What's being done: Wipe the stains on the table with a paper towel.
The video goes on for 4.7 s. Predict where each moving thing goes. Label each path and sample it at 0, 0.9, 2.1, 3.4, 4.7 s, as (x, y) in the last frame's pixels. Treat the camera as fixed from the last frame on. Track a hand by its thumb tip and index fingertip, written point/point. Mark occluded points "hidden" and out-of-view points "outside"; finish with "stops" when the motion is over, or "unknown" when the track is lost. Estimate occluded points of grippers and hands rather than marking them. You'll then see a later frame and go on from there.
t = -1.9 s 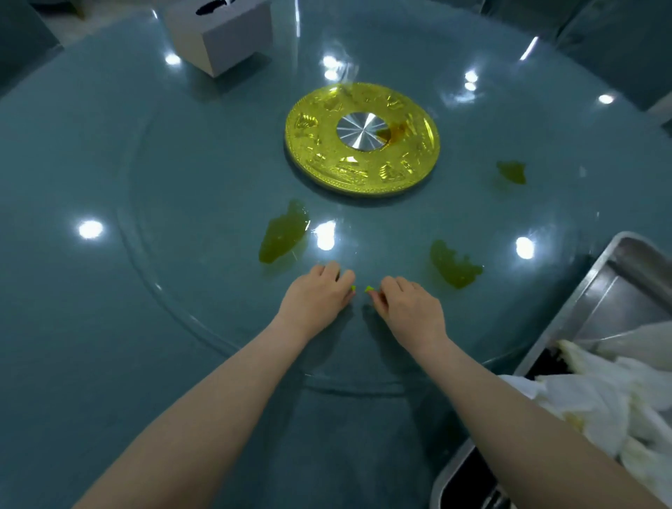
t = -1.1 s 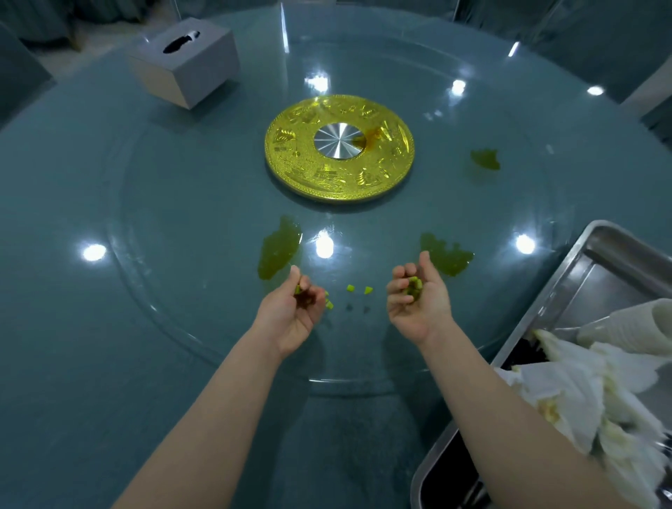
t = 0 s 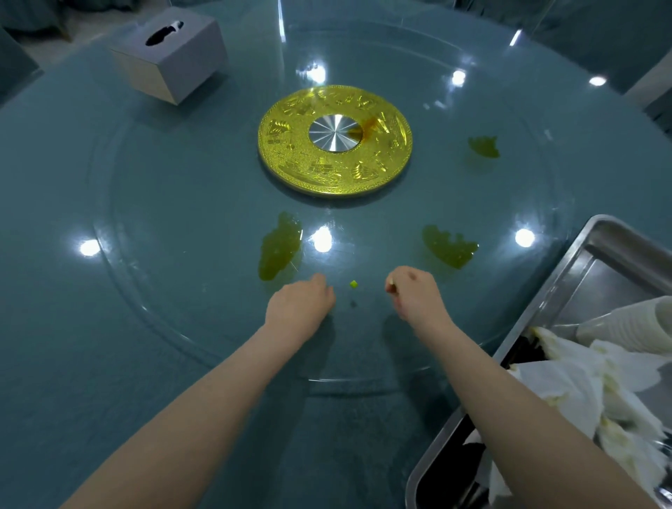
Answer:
handful of green beans: hidden (259, 343) (500, 501) (500, 501) hidden
handful of green beans: (393, 285) hidden outside outside hidden
left hand: (320, 289)/(311, 296) (249, 321)/(269, 330) (462, 467)/(481, 457) (120, 460)/(139, 440) (147, 435)/(162, 416)
right hand: (394, 282)/(391, 294) (359, 278)/(366, 298) (575, 504)/(545, 467) (341, 401)/(372, 363) (321, 404)/(329, 342)

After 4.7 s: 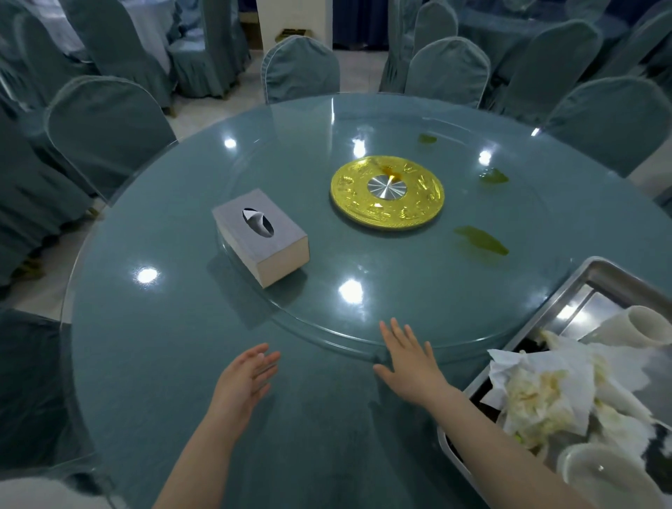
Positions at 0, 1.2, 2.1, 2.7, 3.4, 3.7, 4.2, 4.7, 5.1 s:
grey tissue box: (261, 237) (322, 278) (314, 275) (305, 269) (270, 241) (263, 166) stops
white paper towel: hidden (317, 265) (358, 259) (322, 268) (428, 299) (402, 300) (427, 303) (409, 303) (453, 277)
left hand: (261, 357)/(271, 347) (322, 286)/(267, 255) (316, 285)/(263, 251) (300, 279)/(255, 243) (314, 280)/(304, 241) (339, 330)/(329, 299) (319, 310)/(282, 283) (368, 330)/(330, 286) (338, 327)/(307, 276)
right hand: (375, 362)/(382, 320) (349, 270)/(350, 265) (375, 220)/(369, 216) (339, 235)/(343, 221) (446, 301)/(451, 278) (401, 333)/(395, 304) (426, 323)/(418, 305) (413, 327)/(413, 298) (446, 296)/(458, 277)

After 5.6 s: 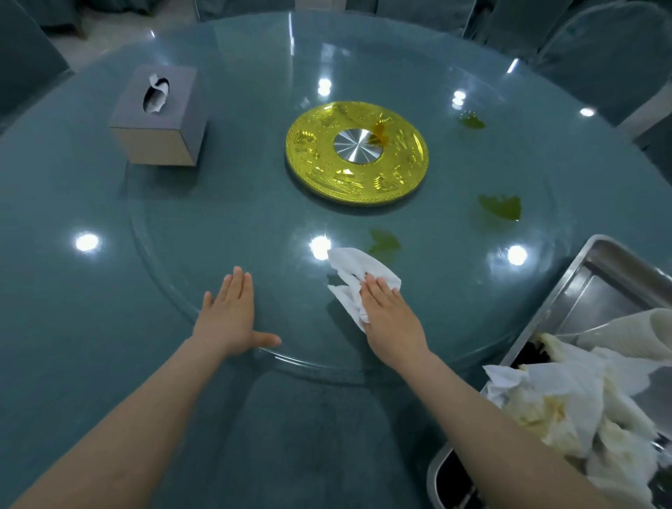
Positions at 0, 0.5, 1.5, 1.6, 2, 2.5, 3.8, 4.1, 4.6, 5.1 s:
glass turntable with gold hub: (358, 146) (358, 146) (358, 146) (358, 146) (361, 149) (370, 156) (347, 151) (348, 148) (354, 150) (354, 150)
grey tissue box: (160, 115) (160, 115) (160, 115) (160, 115) (160, 115) (160, 115) (213, 288) (251, 299) (285, 326) (278, 341)
white paper towel: (363, 283) (386, 234) (379, 238) (359, 238) (376, 318) (530, 372) (550, 388) stops
white paper towel: (156, 93) (156, 93) (156, 93) (156, 93) (156, 93) (156, 93) (156, 93) (267, 265) (383, 253) (312, 295)
left hand: (281, 338)/(243, 269) (274, 336)/(239, 266) (285, 339)/(248, 269) (289, 339)/(249, 270) (302, 339)/(269, 282) (332, 369)/(318, 325) (226, 301)/(174, 250) (273, 306)/(207, 247) (287, 326)/(233, 261) (251, 325)/(240, 265)
right hand: (370, 311)/(369, 275) (394, 249)/(391, 223) (387, 253)/(380, 220) (364, 251)/(356, 221) (391, 341)/(373, 305) (562, 401)/(552, 351) (272, 275)/(283, 248) (288, 268)/(285, 264) (428, 256)/(430, 255) (330, 277)/(323, 275)

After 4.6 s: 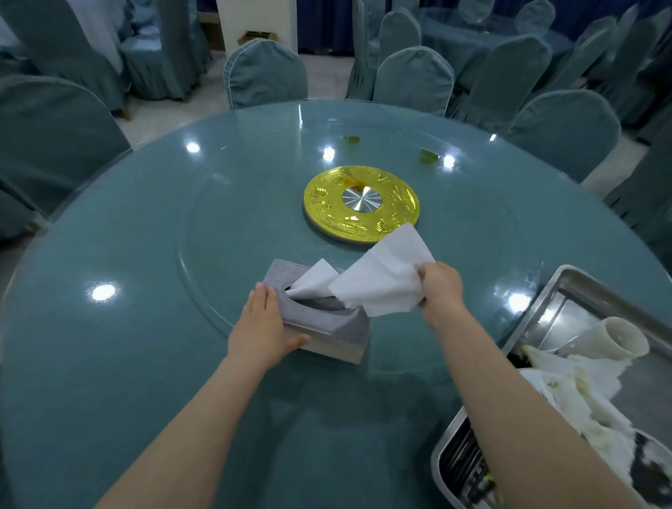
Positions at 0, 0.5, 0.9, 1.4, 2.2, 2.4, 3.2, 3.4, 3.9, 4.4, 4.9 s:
grey tissue box: (316, 311) (318, 313) (315, 310) (333, 316) (403, 142) stops
white paper towel: (384, 275) (328, 310) (378, 265) (422, 273) (392, 314) (404, 334) (392, 320) (412, 334) (372, 298) (371, 285) (363, 285)
left hand: (310, 331)/(268, 280) (282, 329)/(273, 284) (276, 330)/(266, 283) (295, 333)/(288, 310) (386, 331)/(338, 254) (386, 320)/(375, 297) (320, 314)/(332, 310) (302, 316)/(312, 310) (271, 311)/(277, 301) (255, 291)/(217, 266) (249, 295)/(209, 259)
right hand: (418, 274)/(420, 272) (344, 289)/(338, 289) (420, 258)/(426, 241) (446, 267)/(446, 266) (388, 324)/(405, 319) (404, 320)/(408, 312) (427, 300)/(402, 314) (416, 325)/(422, 318) (380, 320)/(376, 306) (358, 303)/(359, 279) (352, 302)/(356, 279)

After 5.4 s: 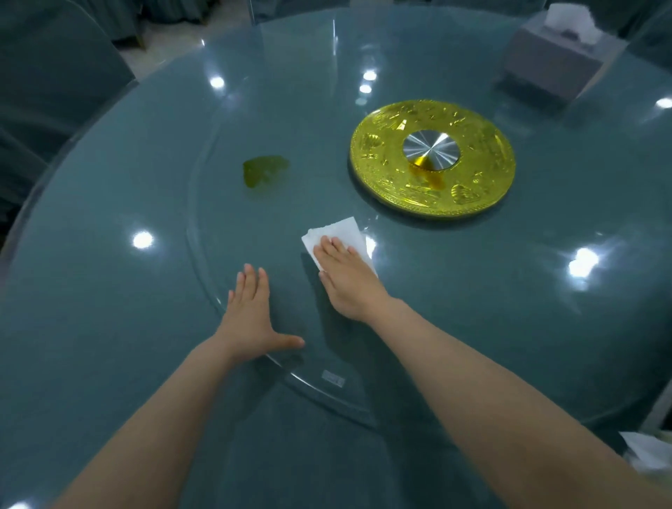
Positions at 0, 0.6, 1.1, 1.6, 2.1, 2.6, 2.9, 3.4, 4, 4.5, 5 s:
glass turntable with gold hub: (430, 150) (431, 151) (431, 151) (431, 151) (431, 151) (431, 151) (431, 151) (438, 152) (455, 168) (491, 180) (475, 167)
white paper towel: (338, 247) (416, 332) (457, 320) (532, 219) (472, 177) (392, 171) (381, 194) (337, 285) (436, 394) (552, 411) outside
left hand: (305, 339)/(257, 266) (315, 357)/(269, 280) (306, 354)/(262, 275) (330, 270)/(295, 227) (364, 263)/(325, 206) (365, 265)/(327, 208) (374, 255)/(332, 215) (282, 310)/(268, 274) (290, 424)/(284, 369) (374, 416)/(365, 361) (387, 363)/(367, 316)
right hand: (323, 268)/(318, 242) (434, 347)/(417, 312) (486, 310)/(472, 300) (543, 226)/(538, 204) (466, 189)/(466, 179) (390, 178)/(382, 167) (382, 202)/(369, 190) (337, 303)/(324, 278) (438, 418)/(411, 387) (552, 429)/(528, 400) outside

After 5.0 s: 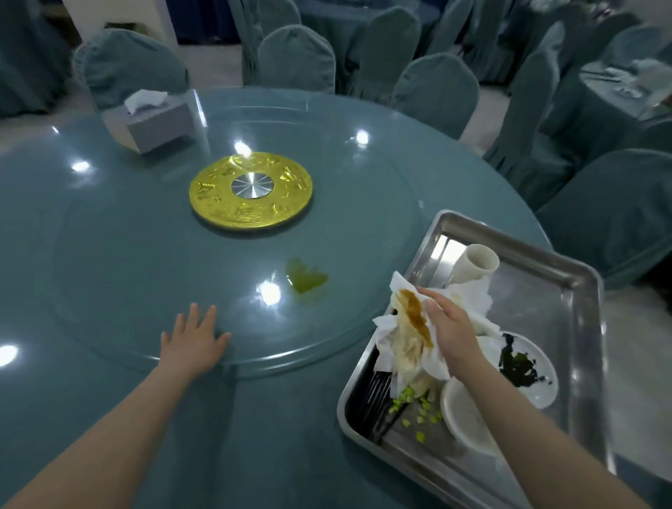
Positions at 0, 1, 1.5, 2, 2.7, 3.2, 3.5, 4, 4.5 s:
glass turntable with gold hub: (252, 186) (249, 181) (240, 182) (230, 184) (236, 181) (240, 177) (251, 178) stops
grey tissue box: (149, 123) (149, 123) (149, 123) (149, 123) (155, 306) (249, 301) (300, 297) stops
white paper towel: (416, 320) (388, 370) stops
white paper towel: (145, 101) (145, 101) (145, 101) (145, 101) (145, 101) (220, 267) (291, 238) (314, 245) (275, 279)
left hand: (227, 330)/(210, 304) (220, 334)/(207, 303) (172, 337)/(153, 305) (120, 334)/(81, 305) (167, 306)/(122, 283) (223, 316)/(217, 284) (240, 294)/(232, 272) (235, 303)/(225, 278) (262, 284)/(249, 269)
right hand: (427, 299)/(413, 289) (330, 321)/(324, 305) (311, 311)/(318, 302) (267, 293)/(271, 279) (268, 284)/(271, 261) (261, 260)/(266, 257) (311, 222)/(301, 223) (325, 228)/(315, 226) (285, 241)/(279, 247)

